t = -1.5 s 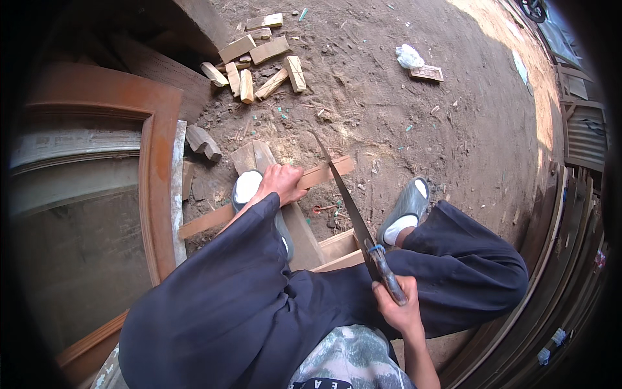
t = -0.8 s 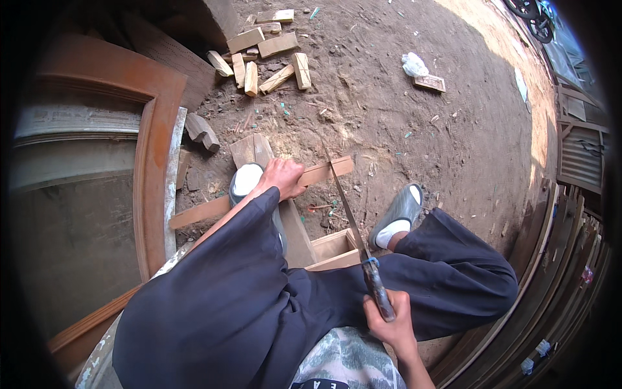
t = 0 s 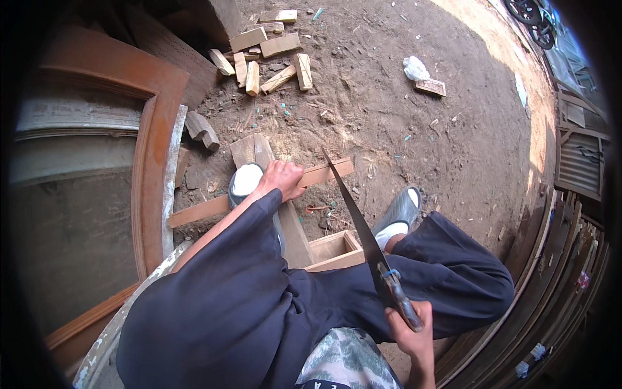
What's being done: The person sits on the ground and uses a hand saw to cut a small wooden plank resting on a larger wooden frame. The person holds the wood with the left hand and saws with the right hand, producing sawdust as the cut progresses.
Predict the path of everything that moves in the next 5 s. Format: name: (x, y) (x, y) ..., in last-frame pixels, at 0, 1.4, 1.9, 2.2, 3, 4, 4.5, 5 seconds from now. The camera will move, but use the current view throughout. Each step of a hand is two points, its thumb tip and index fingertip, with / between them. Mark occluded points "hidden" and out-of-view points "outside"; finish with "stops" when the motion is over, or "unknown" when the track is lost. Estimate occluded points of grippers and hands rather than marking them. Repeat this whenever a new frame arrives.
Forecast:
hand saw: (375, 259) (357, 234) (363, 262) (359, 240) (363, 278) (353, 235) (366, 199) (344, 182)
long narrow wooden plank: (261, 191) (262, 189) (261, 191) (260, 191) (261, 190) (259, 176) stops
left hand: (301, 187)/(294, 175) (301, 186)/(294, 175) (297, 186)/(291, 176) (298, 187)/(291, 176) (297, 186)/(292, 176) (300, 169)/(285, 154) (303, 176)/(293, 151) (301, 174)/(293, 151)
right hand: (386, 307)/(393, 320) (370, 287)/(376, 302) (371, 308)/(379, 323) (369, 302)/(376, 314) (372, 335)/(379, 348) (360, 289)/(373, 297) (372, 262)/(383, 272) (357, 236)/(374, 246)

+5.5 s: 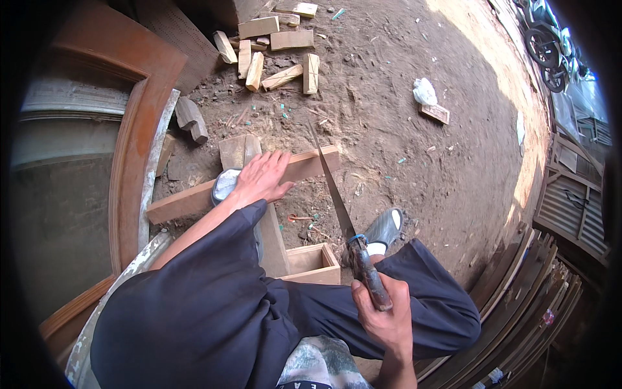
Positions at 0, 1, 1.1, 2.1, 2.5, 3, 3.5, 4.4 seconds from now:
hand saw: (348, 228) (347, 221) (347, 221) (349, 240) (344, 244) (347, 247) (353, 240) (354, 240)
right hand: (352, 284)/(362, 296) (352, 278)/(359, 283) (352, 277)/(359, 283) (357, 299)/(364, 308) (354, 304)/(362, 314) (357, 306)/(366, 317) (360, 304)/(369, 313) (362, 303)/(371, 313)

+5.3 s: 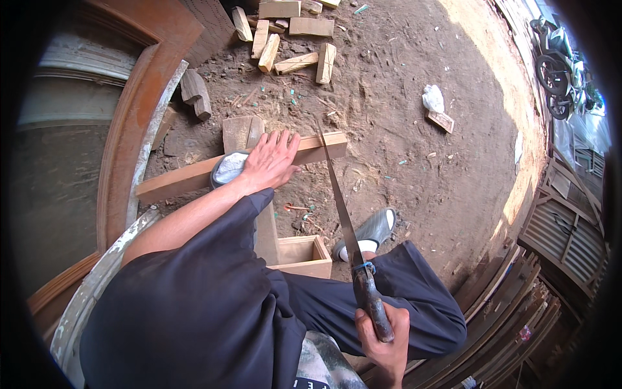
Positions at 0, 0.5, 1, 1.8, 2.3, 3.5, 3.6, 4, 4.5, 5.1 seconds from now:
hand saw: (352, 245) (357, 250) (351, 255) (347, 268) (349, 271) (348, 264) (346, 261) (349, 271) (341, 264) (349, 258)
right hand: (358, 313)/(367, 324) (364, 316)/(370, 327) (355, 318)/(360, 329) (348, 328)/(353, 341) (350, 331)/(356, 343) (346, 324)/(347, 328) (340, 323)/(343, 324) (340, 327)/(342, 327) (337, 317)/(337, 318) (347, 309)/(350, 319)

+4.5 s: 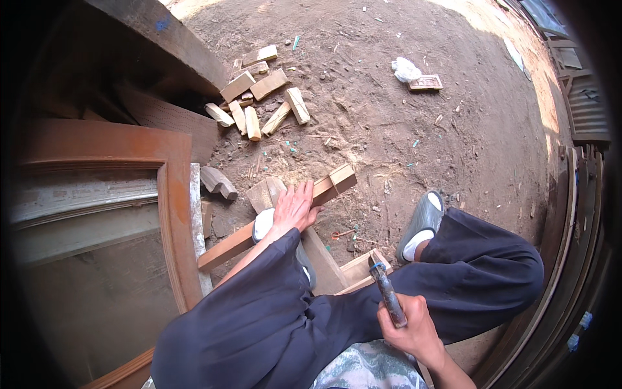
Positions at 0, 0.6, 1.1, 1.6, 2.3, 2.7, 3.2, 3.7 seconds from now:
hand saw: (374, 265) (380, 256) (382, 264) (382, 258) (372, 251) (382, 263) (371, 254) (375, 261)
right hand: (386, 314)/(389, 316) (396, 304)/(404, 314) (400, 315)/(404, 320) (398, 310)/(402, 316) (391, 301)/(399, 312) (400, 310)/(406, 323) (388, 304)/(393, 312) (388, 305)/(392, 314)

